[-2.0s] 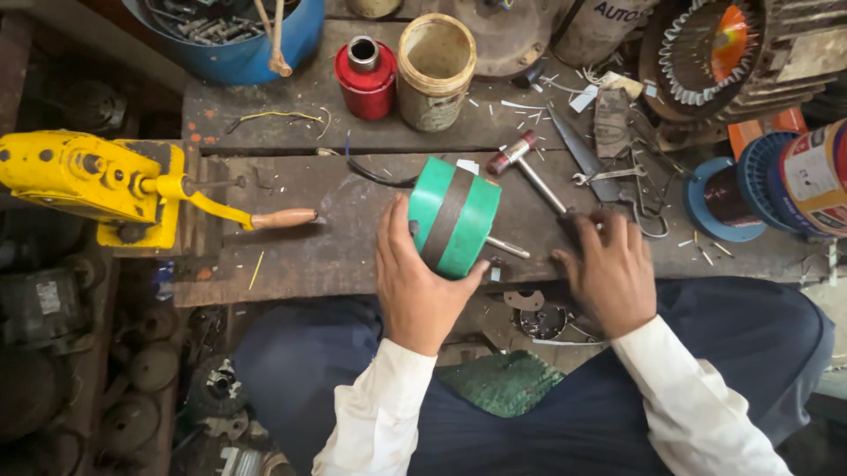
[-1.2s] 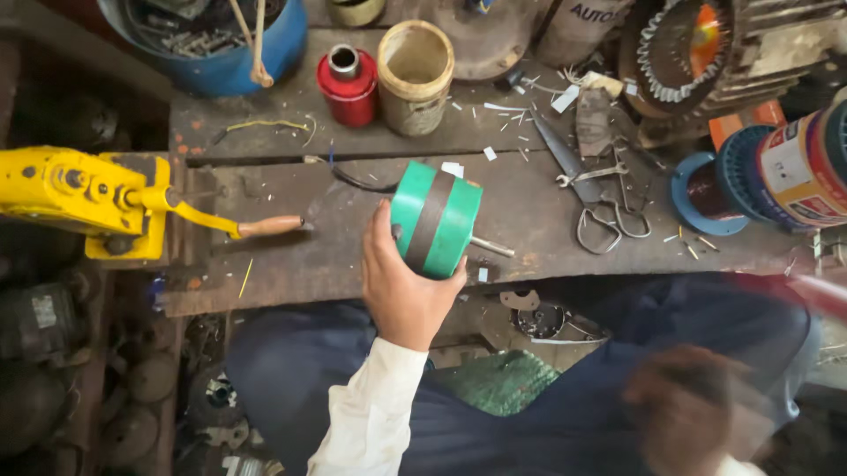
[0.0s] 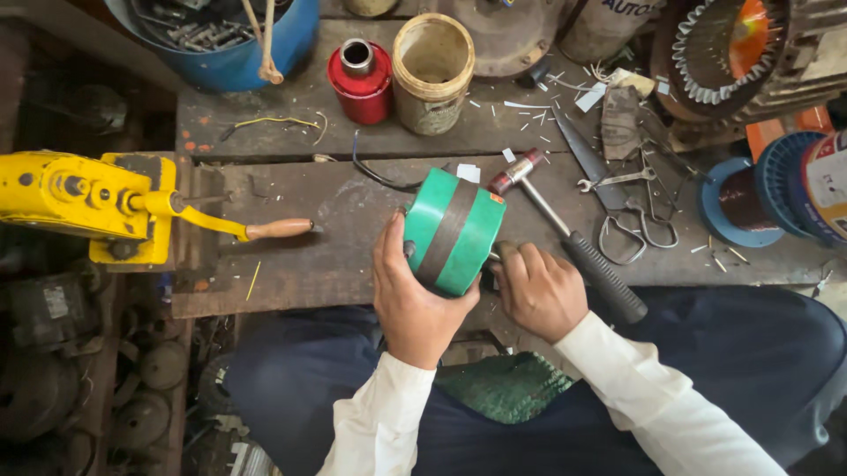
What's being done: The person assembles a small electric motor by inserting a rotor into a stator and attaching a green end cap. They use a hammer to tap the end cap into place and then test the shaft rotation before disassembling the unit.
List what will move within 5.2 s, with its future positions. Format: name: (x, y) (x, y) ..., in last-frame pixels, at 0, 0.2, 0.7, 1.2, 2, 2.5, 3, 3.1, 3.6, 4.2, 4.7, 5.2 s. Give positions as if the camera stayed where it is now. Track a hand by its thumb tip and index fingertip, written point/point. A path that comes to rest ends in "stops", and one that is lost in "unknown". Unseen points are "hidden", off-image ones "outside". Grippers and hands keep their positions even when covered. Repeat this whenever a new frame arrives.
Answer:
red-tipped hammer with black grip: (562, 230) (562, 230) (562, 230) (562, 230) (562, 230) (562, 230) (562, 230) (562, 230) (562, 230) (563, 231) (657, 327) (594, 317)
green motor end cap: (474, 245) (473, 244) (472, 245) (475, 243) (471, 240) (470, 274) (457, 274) (459, 261) (470, 273) (479, 262) (476, 269) (476, 283)
copper-wound stator in green housing with cables: (442, 226) (442, 226) (440, 226) (443, 227) (437, 223) (443, 246) (423, 250) (424, 239) (453, 234) (450, 237) (448, 242) (448, 249)
silver rotor with steel shaft: (494, 258) (493, 257) (493, 259) (492, 255) (492, 249) hidden hidden hidden (503, 302) (506, 301) (505, 307) (492, 318)
left hand: (474, 270)/(396, 215) (473, 271)/(395, 216) (473, 272)/(396, 215) (475, 271)/(397, 215) (471, 272)/(388, 237) (489, 288)/(453, 192) (507, 299)/(516, 277) (471, 299)/(458, 284) (473, 298)/(413, 190) (480, 285)/(412, 213) (477, 284)/(412, 217) (470, 289)/(422, 228)
right hand: (496, 267)/(502, 246) (496, 266)/(498, 250) (497, 274)/(503, 254) (502, 270)/(502, 253) (503, 248)/(499, 248) (463, 315)/(459, 337) (472, 307)/(471, 310) (473, 289)/(480, 297) (522, 260)/(485, 214) (562, 254)/(575, 225) (639, 363)/(623, 325) (595, 345)/(596, 341)

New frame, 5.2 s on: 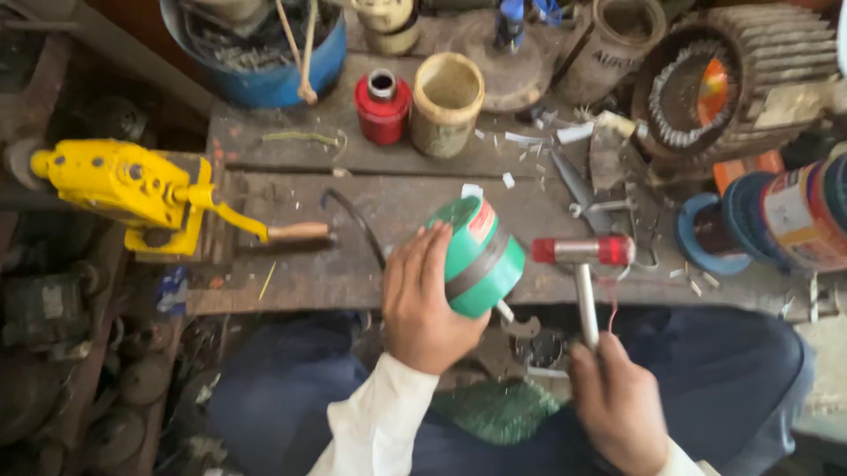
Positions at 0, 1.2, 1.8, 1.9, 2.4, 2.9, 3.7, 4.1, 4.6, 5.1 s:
red-tipped hammer with black grip: (590, 331) (560, 235) stops
green motor end cap: (491, 279) (482, 258) stops
silver rotor with steel shaft: (504, 311) hidden (494, 285) (494, 289) hidden hidden hidden hidden hidden (491, 289)
left hand: (483, 288)/(450, 224) (483, 280)/(428, 211) (484, 279)/(428, 211) (483, 276)/(427, 210) (473, 296)/(426, 212) stops
right hand: (590, 355)/(591, 353) (491, 298)/(499, 276) (499, 286)/(495, 304) (502, 284)/(503, 309) (495, 306)/(499, 291) (488, 300)/(496, 289) (487, 298)/(500, 300) (493, 296)/(496, 299) (497, 289)/(491, 298) (502, 283)/(493, 312)

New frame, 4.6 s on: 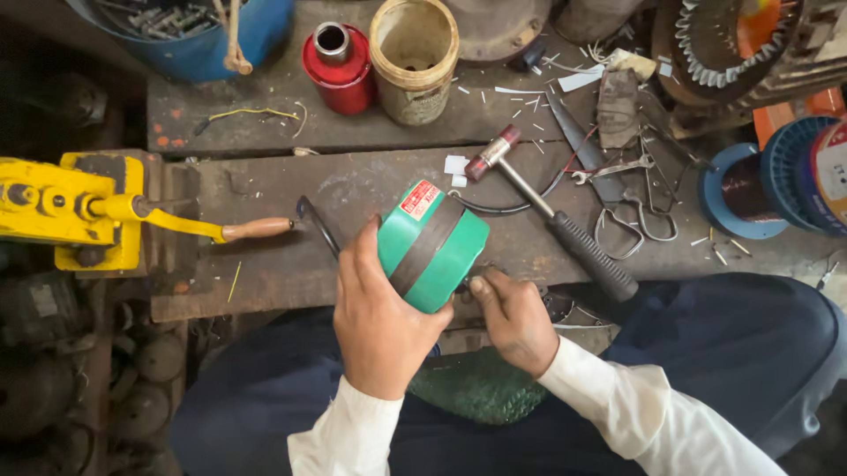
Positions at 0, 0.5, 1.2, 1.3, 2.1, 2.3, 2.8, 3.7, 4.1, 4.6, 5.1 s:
left hand: (448, 297)/(373, 215) (443, 295)/(369, 214) (445, 296)/(369, 217) (445, 295)/(370, 216) (445, 298)/(369, 217) (446, 299)/(371, 218) (449, 297)/(372, 217) (449, 300)/(372, 218) (454, 297)/(365, 213) (458, 305)/(361, 210) (467, 316)/(363, 210)
right hand: (475, 278)/(471, 286) (481, 269)/(474, 301) (471, 277)/(469, 285) (473, 271)/(465, 292) (471, 284)/(482, 270) (470, 288)/(478, 271) (473, 293)/(480, 271) (484, 288)/(490, 277) (484, 283)/(489, 299) (476, 287)/(480, 280) (468, 290)/(476, 274)

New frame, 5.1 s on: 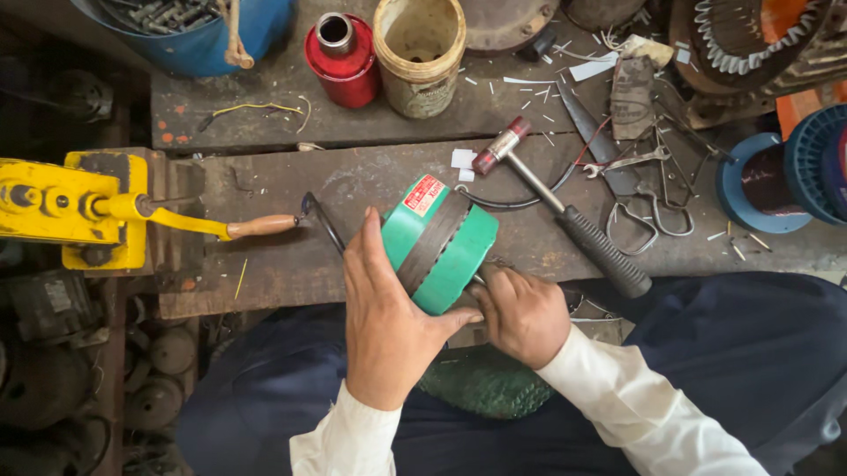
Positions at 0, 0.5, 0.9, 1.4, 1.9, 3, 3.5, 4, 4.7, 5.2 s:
green motor end cap: (458, 260) (459, 261) (458, 262) (455, 262) (452, 263) (384, 218) (369, 217) (532, 116) (558, 164) (562, 174)
copper-wound stator in green housing with cables: (421, 233) (425, 236) (425, 235) (422, 236) (419, 235) (391, 251) (393, 266) (373, 221) stops
silver rotor with steel shaft: (478, 280) (481, 284) (479, 283) (484, 288) (479, 286) (396, 218) (381, 214) (363, 220) (372, 222) (399, 309)
left hand: (475, 317)/(369, 212) (476, 314)/(371, 212) (475, 315)/(372, 213) (474, 315)/(370, 211) (464, 289)/(373, 211) (338, 181)/(348, 154) (400, 224)/(333, 145) (298, 194)/(275, 151) (386, 214)/(380, 205) (271, 283)/(295, 241)
right hand: (476, 290)/(484, 274) (476, 293)/(485, 273) (484, 278)/(480, 299) (490, 281)/(488, 298) (476, 299)/(480, 271) (378, 283)/(390, 184) (373, 284)/(392, 191) (494, 234)/(573, 98) (521, 206)/(586, 146) (501, 302)/(556, 228)

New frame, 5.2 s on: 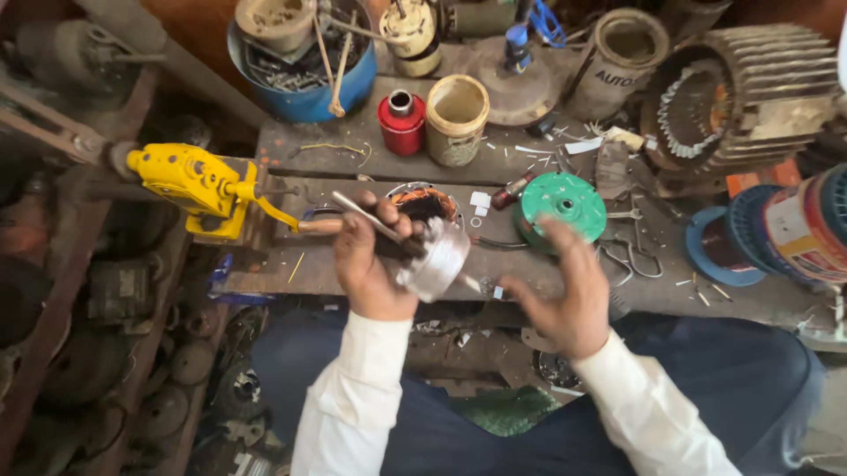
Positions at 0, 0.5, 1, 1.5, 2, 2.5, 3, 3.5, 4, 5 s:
silver rotor with steel shaft: (433, 259) (482, 311) (490, 331) (533, 397) (537, 360) (470, 308) (491, 307) (556, 299) (629, 301) (772, 391)
left hand: (352, 223)/(369, 203) (406, 269)/(444, 238) (451, 289)/(472, 308) (541, 387)/(532, 389) (549, 330)/(557, 334) (421, 267)/(448, 289) (446, 265)/(470, 290) (502, 257)/(531, 285) (577, 274)/(605, 277) (733, 401)/(720, 380)
right hand: (503, 281)/(547, 221) (500, 338)/(524, 323) (502, 354)/(515, 330) (512, 386)/(513, 358) (512, 353)/(512, 332) (608, 322)/(610, 302) (660, 274)/(670, 264) (640, 282)/(656, 255) (654, 318)/(650, 269) (755, 438)/(775, 357)

